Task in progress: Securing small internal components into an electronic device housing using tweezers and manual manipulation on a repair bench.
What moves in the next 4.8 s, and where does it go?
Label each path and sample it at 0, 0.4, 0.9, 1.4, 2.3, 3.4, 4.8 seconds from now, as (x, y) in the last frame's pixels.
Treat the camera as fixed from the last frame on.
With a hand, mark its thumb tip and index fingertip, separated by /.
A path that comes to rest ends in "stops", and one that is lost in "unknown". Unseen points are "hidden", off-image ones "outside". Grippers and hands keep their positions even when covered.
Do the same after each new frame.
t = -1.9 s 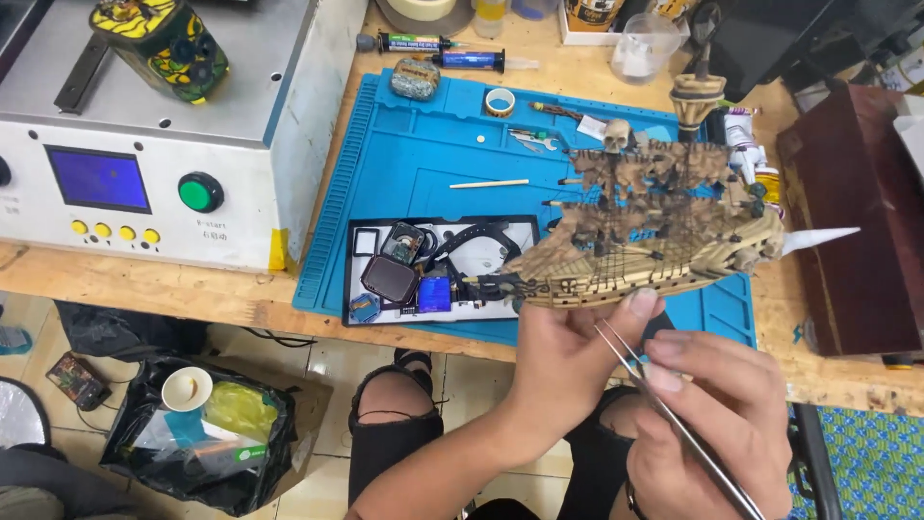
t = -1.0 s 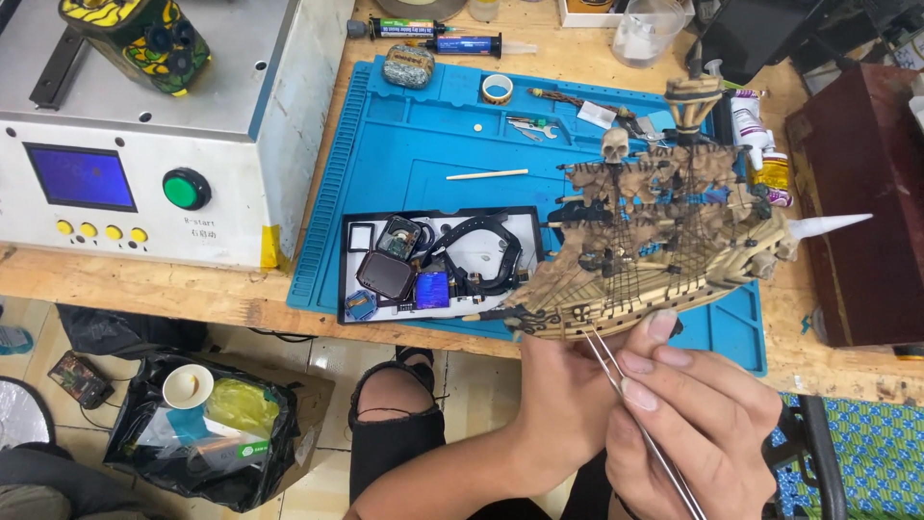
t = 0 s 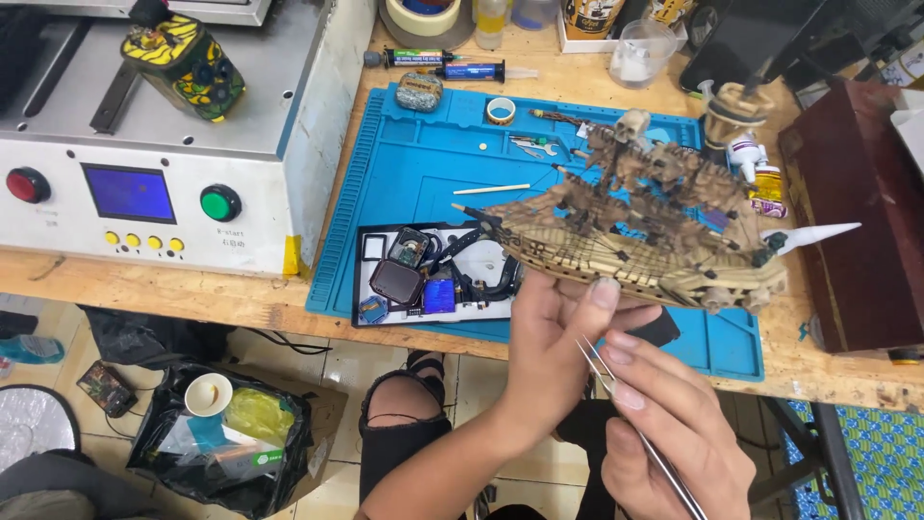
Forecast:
wooden model pirate ship: (642, 224) (624, 225) (599, 236) (602, 235) (598, 234) (612, 224) (599, 203)
long metal tweezers: (645, 438) (693, 474) (718, 471) (708, 467) (704, 478) (902, 423) (720, 325)
left hand: (607, 285)/(602, 279) (572, 252)/(618, 248) (565, 256)/(645, 266) (564, 257)/(646, 270) (549, 252)/(634, 263) (581, 275)/(583, 239) (579, 264)/(572, 212)
right hand: (618, 427)/(619, 387) (678, 478)/(670, 426) (704, 465)/(696, 425) (687, 456)/(685, 424) (697, 483)/(685, 433) (772, 339)/(782, 409) (698, 290)/(696, 190)

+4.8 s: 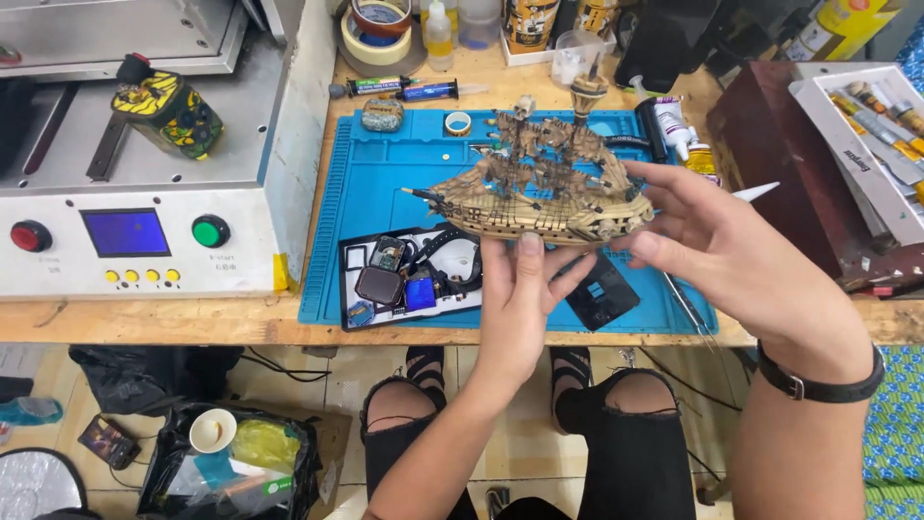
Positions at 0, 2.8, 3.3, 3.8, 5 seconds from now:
wooden model pirate ship: (541, 185) (537, 72) (537, 74) (540, 76) (529, 79)
left hand: (530, 239)/(521, 197) outside outside outside outside
right hand: (630, 247)/(623, 165) (575, 112)/(587, 47) (576, 111)/(588, 51) (580, 112)/(593, 51) (567, 114)/(575, 58)

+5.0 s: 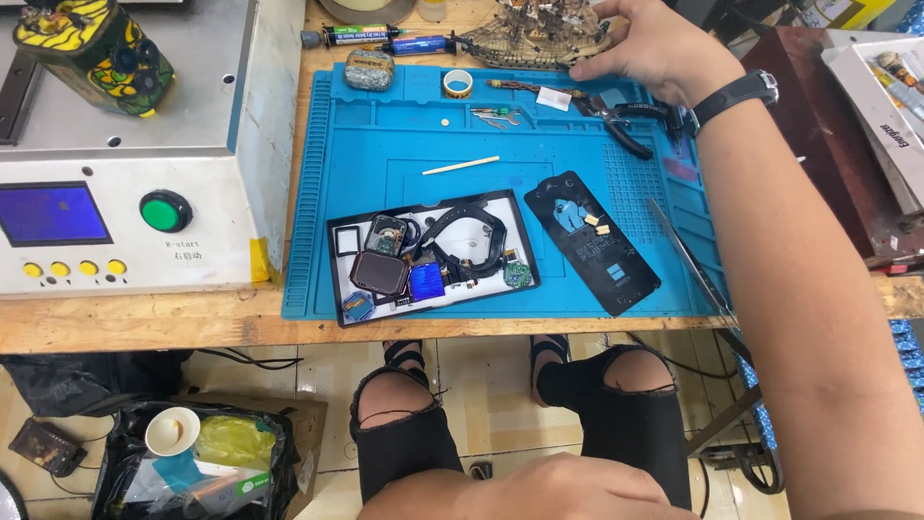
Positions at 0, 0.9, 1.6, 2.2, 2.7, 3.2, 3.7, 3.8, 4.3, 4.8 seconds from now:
wooden model pirate ship: (537, 32) (536, 37) (515, 37) stops
small cream-colored piece: (602, 230) (602, 230) (602, 230) (602, 230) (602, 230) (634, 230) (674, 231) (688, 238) (683, 255) (640, 258)
right hand: (578, 74)/(587, 10) (588, 46)/(591, 17) (648, 13)/(628, 30) (739, 251)/(728, 225) (689, 239)/(687, 220) (751, 236)/(745, 228) (739, 244)/(726, 231) (723, 252)/(710, 237) (693, 265)/(685, 248) (696, 268)/(686, 251)

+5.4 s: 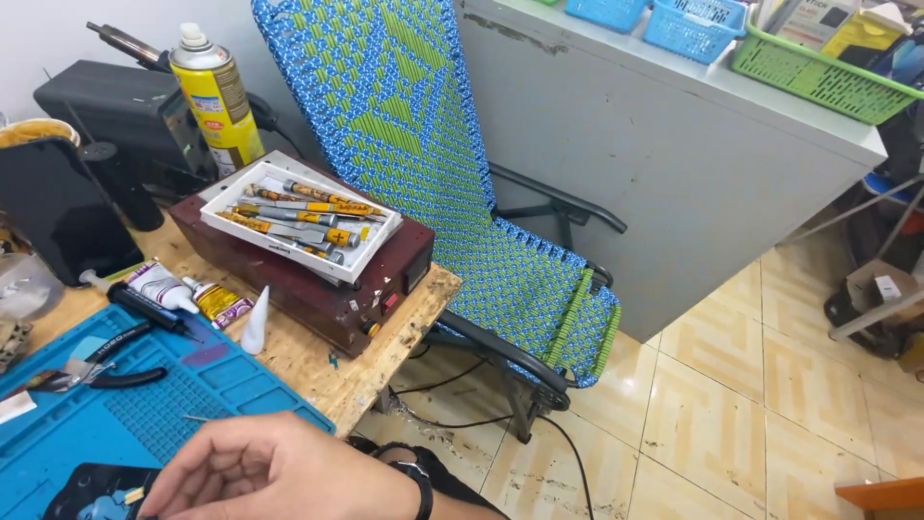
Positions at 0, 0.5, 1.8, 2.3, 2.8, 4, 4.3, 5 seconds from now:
small cream-colored piece: outside outside (220, 494) outside outside outside stops
left hand: (265, 425)/(260, 397) (252, 460)/(250, 423) outside outside outside outside outside outside
right hand: outside/(157, 499) (197, 516)/(174, 488) (263, 431)/(256, 411) unknown

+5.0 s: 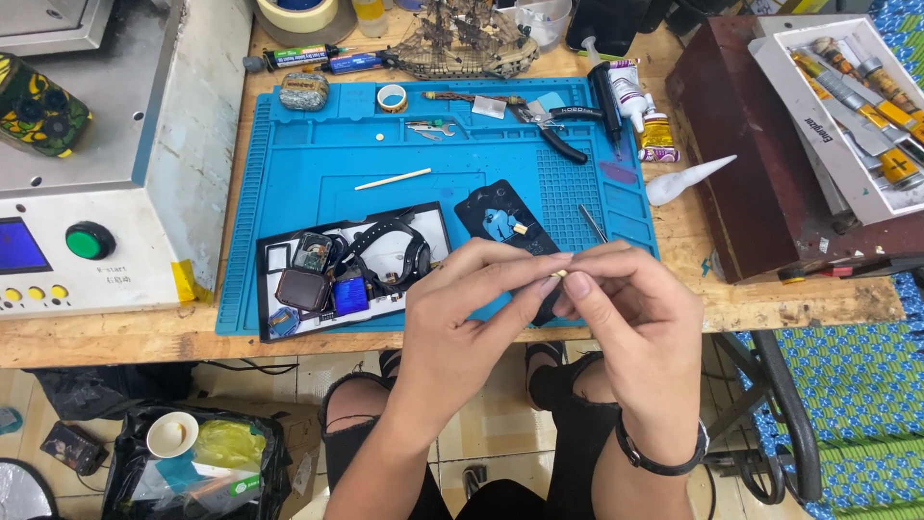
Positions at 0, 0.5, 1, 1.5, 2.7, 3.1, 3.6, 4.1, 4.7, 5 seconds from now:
small cream-colored piece: (559, 273) (558, 281) (564, 270) (519, 249) stops
black round digital wristwatch: (390, 256) (390, 256) (390, 256) (390, 256) (398, 326) (389, 353) (423, 264) (436, 302) (458, 284) (404, 291)
left hand: (548, 285)/(563, 257) (545, 292)/(566, 258) (542, 299)/(564, 255) (495, 358)/(509, 347) (362, 346)/(341, 307) (337, 345)/(327, 308) (379, 307)/(360, 269) (341, 266)/(332, 229) (404, 326)/(397, 309) (357, 287)/(358, 267)
right hand: (569, 280)/(565, 281) (565, 287)/(556, 287) (568, 277)/(565, 274) (528, 255)/(525, 245) (424, 331)/(430, 350) (423, 359)/(407, 332) (454, 269)/(431, 234) (424, 345)/(423, 265) (487, 289)/(438, 226) (425, 292)/(406, 270)

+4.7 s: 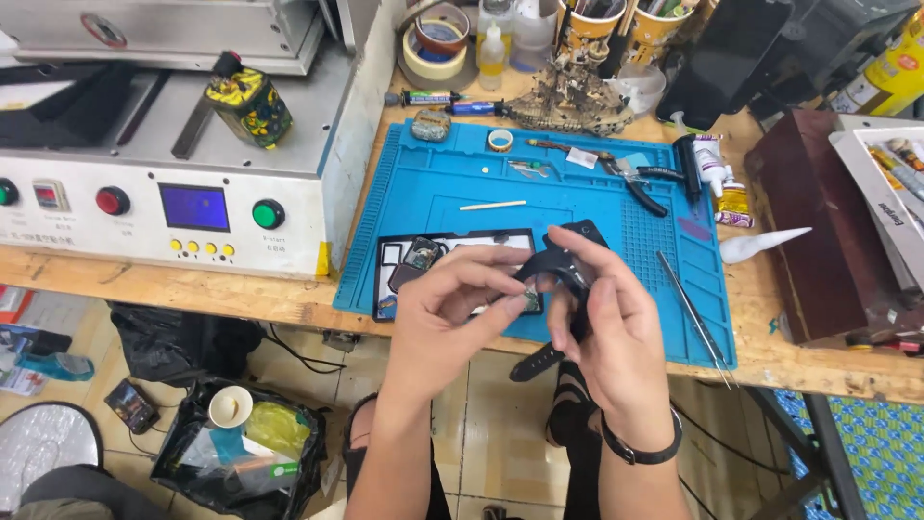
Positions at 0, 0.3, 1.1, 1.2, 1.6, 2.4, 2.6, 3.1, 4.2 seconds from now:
long metal tweezers: (696, 318) (696, 318) (696, 318) (696, 318) (696, 318) (696, 318) (696, 318) (696, 318) (636, 318)
black round digital wristwatch: (566, 282) (512, 285) (532, 311) (531, 310) (520, 291) (528, 299) (528, 301) (515, 289) (498, 279)
left hand: (522, 306)/(520, 290) (485, 272)/(489, 256) (521, 333)/(541, 274) (515, 330)/(537, 272) (538, 312)/(505, 256) (532, 319)/(527, 272) (531, 320)/(524, 278) (510, 298)/(510, 267) (505, 282)/(506, 255)
right hand: (601, 282)/(553, 235) (535, 285)/(515, 269) (522, 347)/(530, 301) (524, 346)/(532, 294) (512, 322)/(536, 256) (541, 317)/(532, 257) (539, 320)/(533, 258) (690, 329)/(717, 299) (572, 299)/(549, 282)

